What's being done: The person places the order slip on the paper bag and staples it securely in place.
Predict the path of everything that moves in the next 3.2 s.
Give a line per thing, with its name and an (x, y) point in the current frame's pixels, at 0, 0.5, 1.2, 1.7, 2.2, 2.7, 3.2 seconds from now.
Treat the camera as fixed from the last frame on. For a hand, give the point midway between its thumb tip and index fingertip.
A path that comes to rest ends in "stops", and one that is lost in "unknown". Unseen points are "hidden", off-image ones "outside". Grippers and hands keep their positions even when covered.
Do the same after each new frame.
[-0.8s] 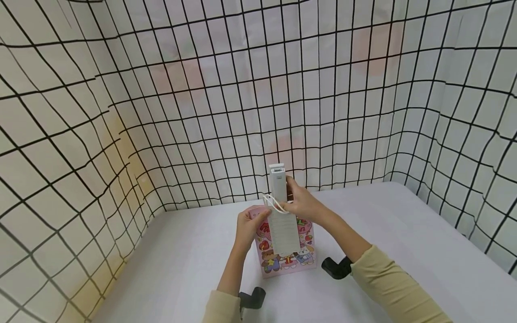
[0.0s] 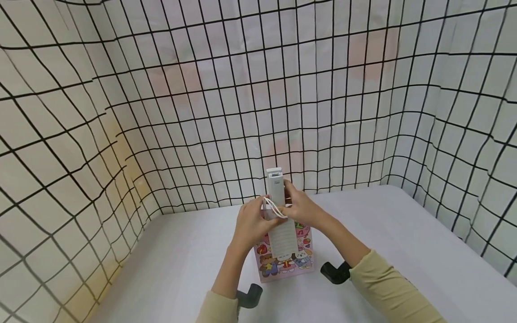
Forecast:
white stapler: (275, 189) (275, 189) (274, 189) (274, 189) (273, 189) (290, 179) (318, 178)
left hand: (283, 208) (282, 213) (281, 208) (281, 207) (286, 212) (277, 210) (267, 207)
right hand: (279, 193) (279, 194) (278, 196) (279, 196) (279, 196) (291, 185) (316, 177)

